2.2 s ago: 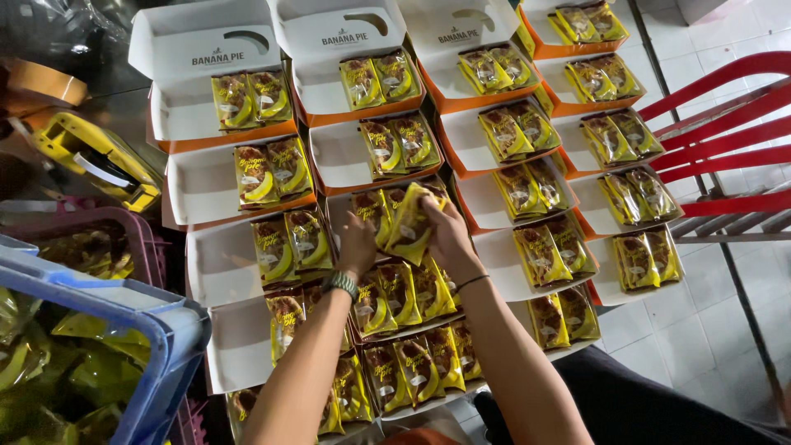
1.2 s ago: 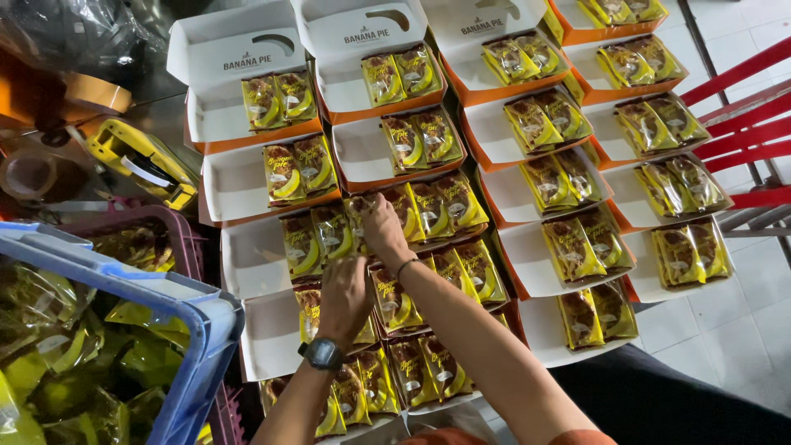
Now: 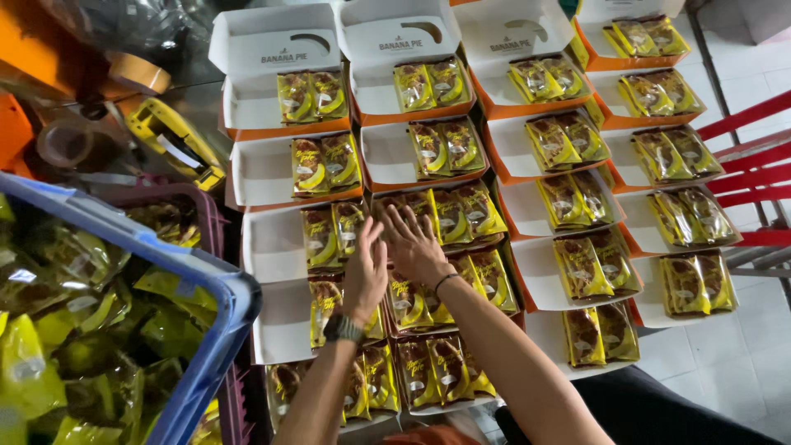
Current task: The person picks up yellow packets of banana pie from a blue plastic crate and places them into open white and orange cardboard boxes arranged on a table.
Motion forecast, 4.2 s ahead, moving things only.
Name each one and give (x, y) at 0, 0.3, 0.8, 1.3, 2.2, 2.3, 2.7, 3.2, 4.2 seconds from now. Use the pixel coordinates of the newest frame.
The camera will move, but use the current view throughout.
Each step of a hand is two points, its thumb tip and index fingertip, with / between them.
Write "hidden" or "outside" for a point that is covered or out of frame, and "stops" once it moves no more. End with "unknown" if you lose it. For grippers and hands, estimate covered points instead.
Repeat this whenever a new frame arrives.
bunch of yellow banana pie packets: hidden hidden hidden (146, 320) (383, 376) (395, 369) (377, 364) (379, 361) (423, 321)
bunch of yellow banana pie packets: hidden hidden (73, 314) outside (70, 262) (77, 274) (103, 355) (38, 376) (314, 324)
left hand: (382, 251)/(371, 224) (174, 382)/(175, 367) (97, 316)/(94, 326) (56, 416)/(61, 410) (88, 257)/(83, 261) (87, 271)/(86, 273) (67, 412)/(117, 344) outside/(15, 383) (337, 347)/(331, 330)
right hand: (386, 257)/(383, 223) (360, 259)/(352, 243) (156, 312)/(157, 310) (150, 309)/(137, 288) (390, 377)/(392, 379) (402, 370)/(400, 376) (384, 382)/(389, 375) (382, 377)/(380, 368) (437, 351)/(434, 330)

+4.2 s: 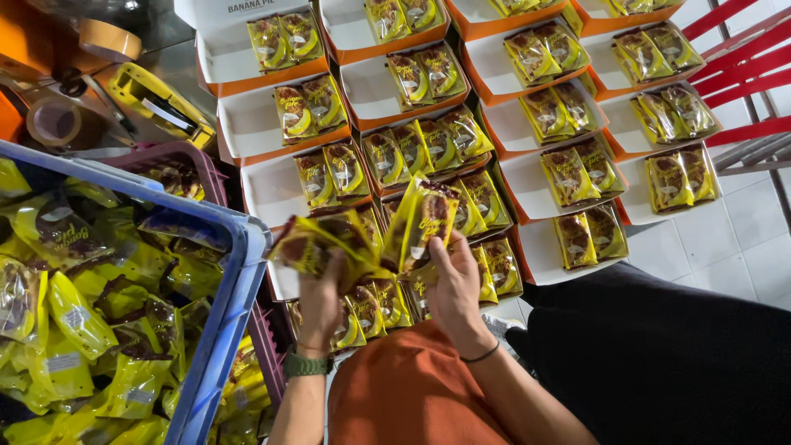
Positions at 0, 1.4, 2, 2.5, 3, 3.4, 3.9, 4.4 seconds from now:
bunch of yellow banana pie packets: (420, 225) (423, 241) (384, 70) (377, 82) (389, 76) (393, 80) (393, 86) (393, 86)
bunch of yellow banana pie packets: (324, 245) (332, 238) (361, 212) (333, 175) (360, 77) (362, 83) (363, 88) (364, 95)
left hand: (347, 260)/(340, 250) (326, 234)/(332, 241) (369, 215)/(373, 219) (340, 178)/(348, 179) (366, 69)/(353, 86) (377, 81)/(355, 83) (359, 99)/(351, 63) (352, 145)/(340, 116)
right hand: (435, 247)/(431, 232) (440, 249)/(430, 232) (391, 83)/(395, 60) (364, 115)/(377, 89) (393, 115)/(405, 76) (399, 106)/(400, 80) (383, 115)/(395, 96) (388, 106)/(403, 76)

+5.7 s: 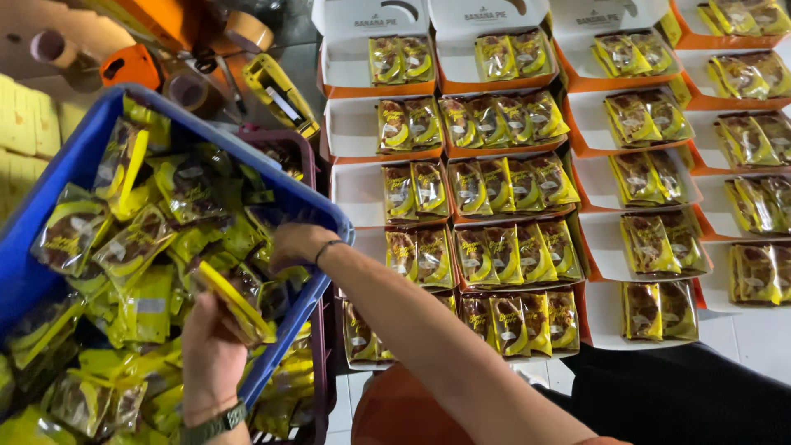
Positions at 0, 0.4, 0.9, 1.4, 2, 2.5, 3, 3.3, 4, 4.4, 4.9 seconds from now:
bunch of yellow banana pie packets: (235, 300) (212, 270) (230, 301) (387, 303) (417, 310) (338, 317) (204, 322) (218, 324) (287, 328) (384, 337) (366, 361)
bunch of yellow banana pie packets: hidden (264, 253) (285, 219) (424, 290) (472, 319) (419, 308) (379, 317) (266, 297) (348, 291) (441, 291) (439, 359)
left hand: (237, 307)/(229, 304) (218, 274)/(204, 268) (223, 306)/(239, 301) (375, 311)/(411, 285) (419, 333)/(398, 302) (366, 317)/(341, 299) (217, 330)/(223, 329) (236, 330)/(214, 364) (267, 337)/(293, 303) (371, 342)/(387, 314) (362, 352)/(385, 355)
right hand: (273, 278)/(286, 250) (263, 284)/(283, 223) (303, 241)/(302, 212) (445, 326)/(456, 273) (496, 305)/(495, 321) (417, 329)/(438, 281) (371, 336)/(378, 314) (271, 318)/(282, 299) (341, 330)/(331, 299) (445, 313)/(436, 294) (459, 371)/(445, 352)

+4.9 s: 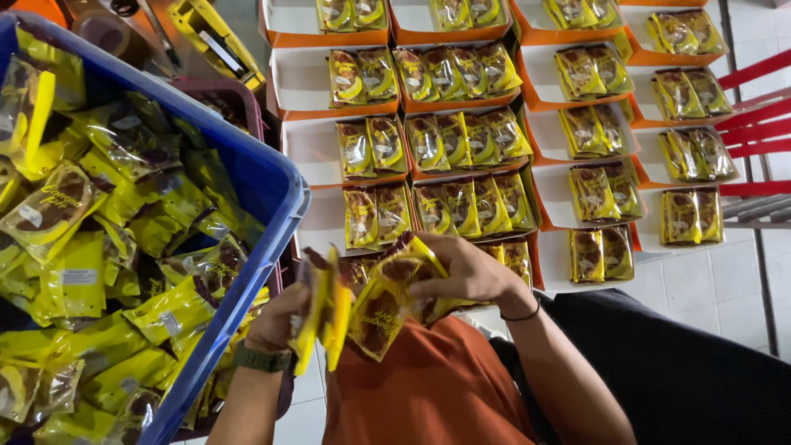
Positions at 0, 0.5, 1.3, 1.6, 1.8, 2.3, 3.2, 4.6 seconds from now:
bunch of yellow banana pie packets: (321, 307) (329, 287) (283, 264) (292, 312) (290, 288) (297, 221) (299, 215) (288, 222)
bunch of yellow banana pie packets: (393, 294) (386, 312) (340, 216) (307, 226) (311, 225) (340, 219) (335, 215) (335, 215)
left hand: (316, 298)/(341, 301) (315, 278)/(350, 264) (291, 255)/(298, 286) (293, 315)/(303, 314) (294, 289)/(302, 287) (328, 235)/(330, 215) (333, 240)/(320, 221) (160, 333)/(150, 301)
right hand: (412, 301)/(399, 287) (378, 339)/(387, 314) (328, 245)/(346, 220) (310, 233)/(329, 221) (336, 234)/(318, 227) (339, 228)/(354, 241) (368, 239)/(368, 215) (210, 267)/(213, 256)

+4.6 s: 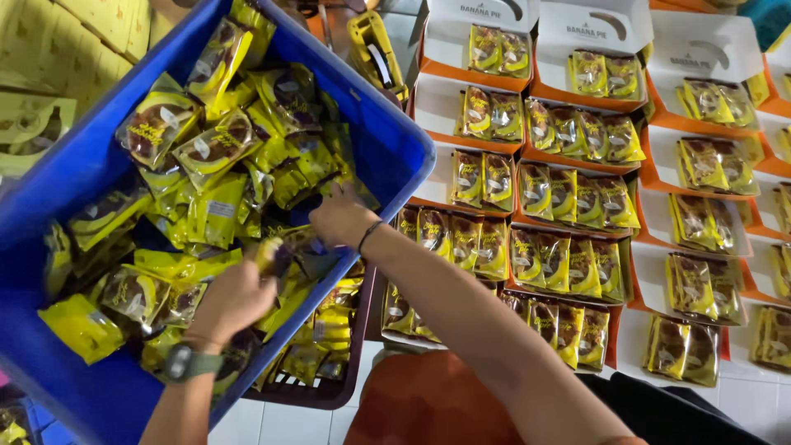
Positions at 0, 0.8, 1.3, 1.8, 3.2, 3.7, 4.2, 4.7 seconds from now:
bunch of yellow banana pie packets: (279, 253) (386, 232) (442, 289) (375, 286) (356, 309) (520, 297) (551, 288) (522, 280)
bunch of yellow banana pie packets: (346, 195) (410, 240) (455, 257) (431, 282) (382, 253) (504, 255) (554, 278) (538, 249)
left hand: (281, 296)/(275, 265) (365, 266)/(364, 230) (422, 284)/(405, 260) (357, 300)/(372, 251) (318, 309)/(339, 276) (442, 294)/(458, 262) (494, 307)/(497, 284) (496, 298)/(487, 282)
right hand: (328, 250)/(333, 241) (395, 262)/(401, 266) (446, 280)/(454, 271) (418, 296)/(414, 296) (391, 275)/(401, 262) (505, 290)/(526, 251) (546, 286)/(568, 253) (536, 262)/(551, 238)

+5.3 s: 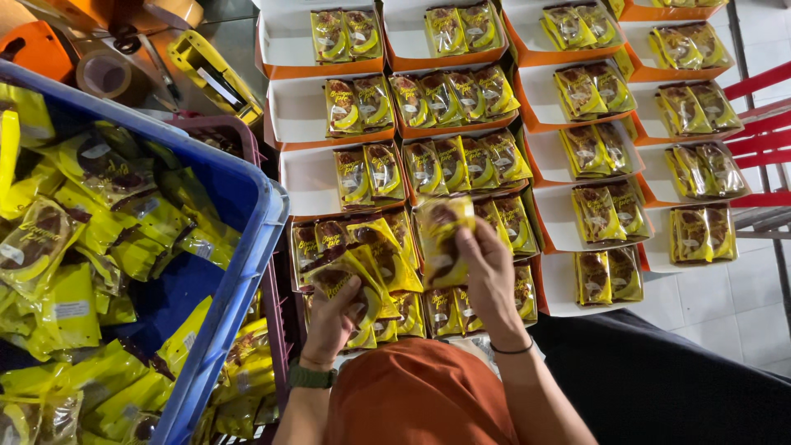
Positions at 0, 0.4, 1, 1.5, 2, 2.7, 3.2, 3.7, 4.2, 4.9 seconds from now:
bunch of yellow banana pie packets: (355, 287) (338, 226) (300, 165) (305, 182) (321, 178) (333, 172) stops
bunch of yellow banana pie packets: (445, 241) (408, 237) (444, 267) (448, 268) (446, 269) (318, 173) (296, 167) (292, 169) (295, 179) (295, 179)
left hand: (365, 281)/(359, 274) (353, 227)/(348, 237) (318, 161)/(289, 159) (316, 174)/(293, 172) (315, 182)/(305, 155) (331, 238)/(312, 224) (318, 252)/(308, 227) (322, 242)/(299, 215) (340, 210)/(317, 191) (11, 254)/outside
right hand: (461, 240)/(450, 227) (426, 240)/(420, 234) (456, 268)/(455, 260) (461, 267)/(457, 261) (459, 268)/(455, 263) (319, 170)/(325, 179) (296, 186)/(315, 164) (302, 190)/(310, 168) (342, 209)/(330, 179) (75, 193)/(94, 183)

